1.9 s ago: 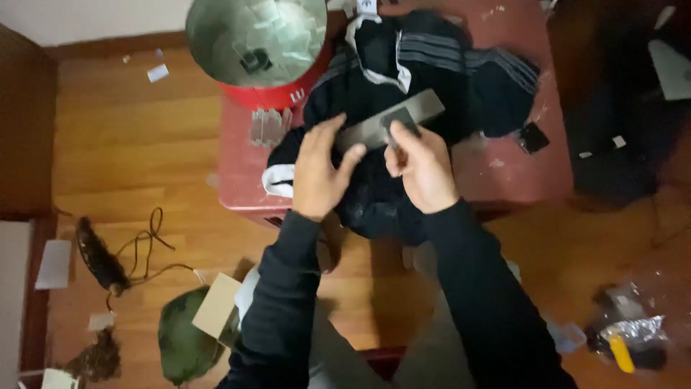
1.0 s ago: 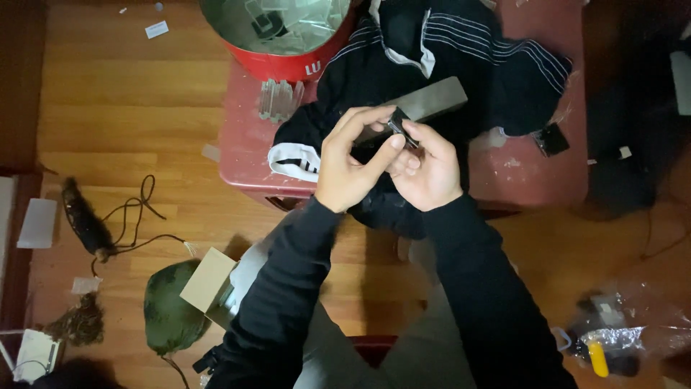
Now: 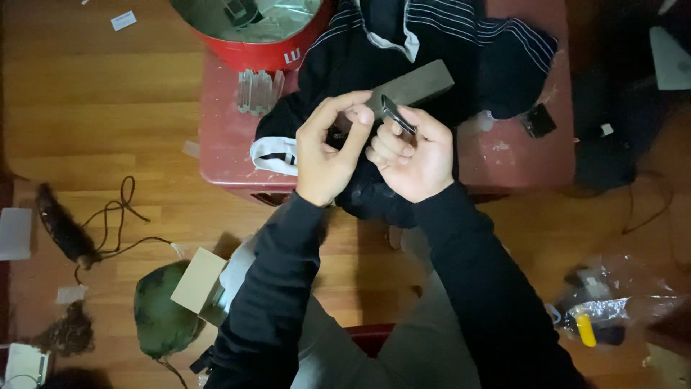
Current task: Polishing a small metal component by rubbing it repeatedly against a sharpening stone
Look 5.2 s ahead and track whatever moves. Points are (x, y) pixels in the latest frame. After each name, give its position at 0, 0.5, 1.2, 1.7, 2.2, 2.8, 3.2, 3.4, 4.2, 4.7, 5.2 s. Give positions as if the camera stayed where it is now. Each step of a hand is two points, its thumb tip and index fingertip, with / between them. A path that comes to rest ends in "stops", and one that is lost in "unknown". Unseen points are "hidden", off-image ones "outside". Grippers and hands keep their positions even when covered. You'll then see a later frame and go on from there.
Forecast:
small black square metal piece: (396, 115) (396, 121) (396, 115) (400, 113) (400, 110) (395, 94) (390, 87) (392, 87) (394, 88) (391, 84) (390, 106)
left hand: (369, 114)/(370, 94) (376, 118)/(383, 113) (392, 122)/(387, 107) (384, 119)/(388, 97) (361, 106)/(369, 111) (361, 127)/(339, 84) (365, 131)/(348, 92) (369, 137)/(355, 99) stops
right hand: (407, 107)/(403, 130) (405, 113)/(397, 136) (400, 108)/(393, 125) (398, 106)/(405, 130) (400, 105)/(412, 133) (391, 101)/(398, 96) (377, 94)/(390, 89) (383, 97)/(397, 96) (387, 100)/(402, 99) (383, 91)/(397, 95) (383, 111)/(398, 118)

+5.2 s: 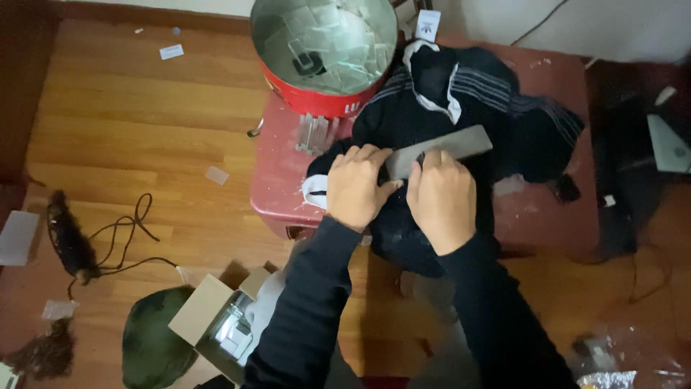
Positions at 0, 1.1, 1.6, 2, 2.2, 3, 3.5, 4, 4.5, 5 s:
small black square metal piece: (421, 160) (480, 151) (476, 153) (446, 148) (446, 148) (463, 139) (435, 145) (451, 135) (457, 139) (418, 157)
right hand: (414, 164)/(427, 171) (488, 132)/(478, 151) (484, 132)/(472, 150) (440, 153)/(447, 151) (435, 155)/(448, 149) (454, 147)/(471, 151) (422, 152)/(444, 152) (441, 142)/(457, 144) (444, 145)/(463, 149) (408, 161)/(428, 165)

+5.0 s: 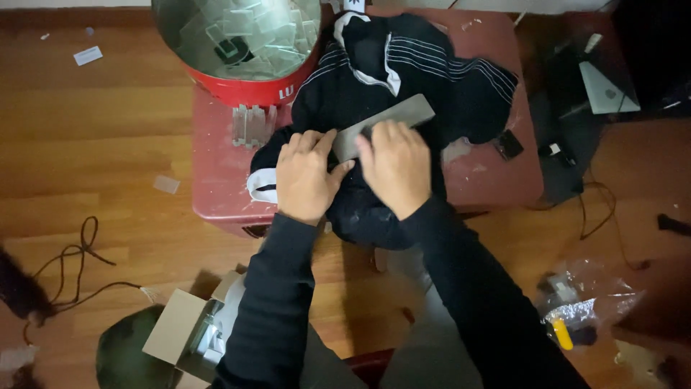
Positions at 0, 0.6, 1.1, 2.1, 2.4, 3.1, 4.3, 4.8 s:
small black square metal piece: (365, 134) (403, 106) (484, 106) (430, 89) (421, 92) (407, 101) (426, 96) (422, 94)
right hand: (355, 140)/(376, 141) (394, 114)/(410, 117) (472, 94)/(483, 102) (421, 95)/(434, 100) (411, 97)/(423, 101) (397, 110)/(413, 113) (416, 102)/(430, 107) (412, 102)/(427, 106)

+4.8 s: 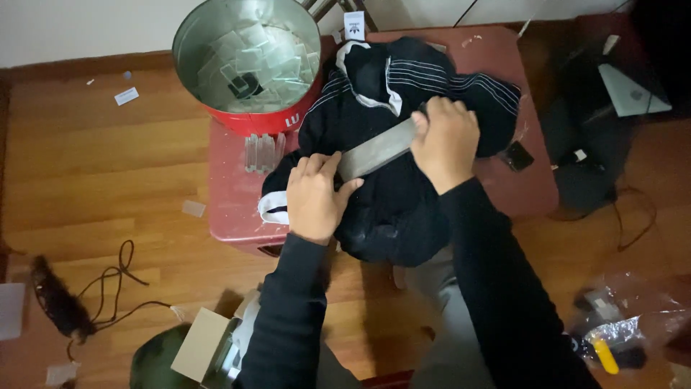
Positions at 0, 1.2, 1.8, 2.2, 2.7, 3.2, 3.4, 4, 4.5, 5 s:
small black square metal piece: (422, 110) (407, 112) (401, 122) (406, 122) (412, 122) (412, 120) (416, 124) (427, 137) (400, 159) (400, 162)
left hand: (360, 185)/(339, 155) (361, 185)/(339, 155) (364, 187)/(342, 157) (361, 186)/(339, 156) (364, 185)/(342, 156) (366, 184)/(343, 155) (366, 183)/(344, 153) (375, 164)/(352, 144) (398, 171)/(386, 148) (390, 167)/(385, 142)
right hand: (413, 119)/(428, 121) (399, 115)/(412, 121) (392, 130)/(406, 134) (416, 121)/(427, 122) (404, 133)/(416, 134) (403, 130)/(416, 132) (407, 130)/(418, 127) (435, 114)/(424, 131) (403, 139)/(401, 158) (398, 142)/(399, 166)

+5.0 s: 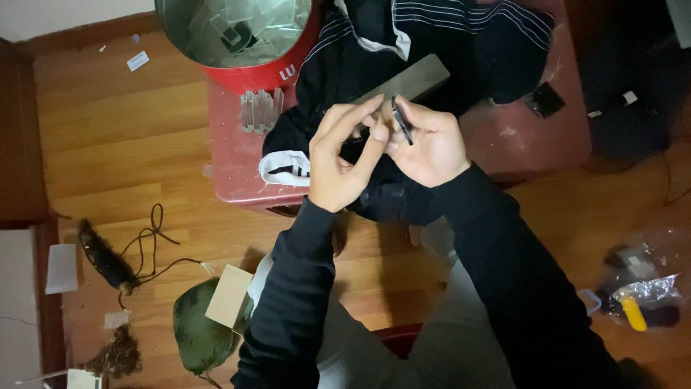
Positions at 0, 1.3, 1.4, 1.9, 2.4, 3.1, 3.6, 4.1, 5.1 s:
small black square metal piece: (402, 120) (395, 128) (397, 126) (400, 120) (394, 120) (389, 124) (391, 124) (450, 79) (444, 67)
left hand: (387, 126)/(380, 97) (391, 124)/(386, 110) (401, 131)/(388, 105) (401, 134)/(394, 99) (380, 125)/(384, 103) (353, 116)/(363, 99) (383, 136)/(372, 101) (366, 127)/(341, 99) (366, 124)/(339, 95)
right hand: (400, 95)/(400, 124) (391, 102)/(378, 115) (392, 101)/(384, 114) (396, 103)/(387, 112) (393, 106)/(385, 119) (388, 113)/(386, 134) (390, 109)/(387, 126) (439, 81)/(450, 80) (440, 73)/(448, 70)

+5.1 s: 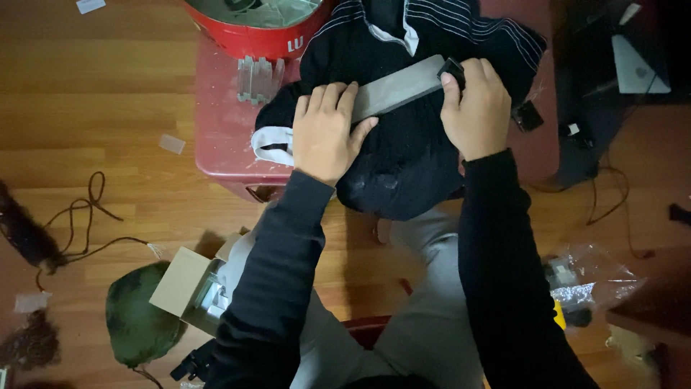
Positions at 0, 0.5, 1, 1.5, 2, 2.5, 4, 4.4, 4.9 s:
small black square metal piece: (452, 72) (451, 71) (450, 61) (450, 69) (448, 61) (445, 65) (440, 68) (443, 54) (437, 65)
right hand: (449, 77)/(456, 76) (450, 75)/(453, 70) (450, 67)/(455, 62) (444, 76)/(452, 71) (444, 65)/(453, 60) (439, 74)/(449, 67) (433, 79)/(447, 71) (436, 63)/(448, 58) (431, 74)/(445, 71)

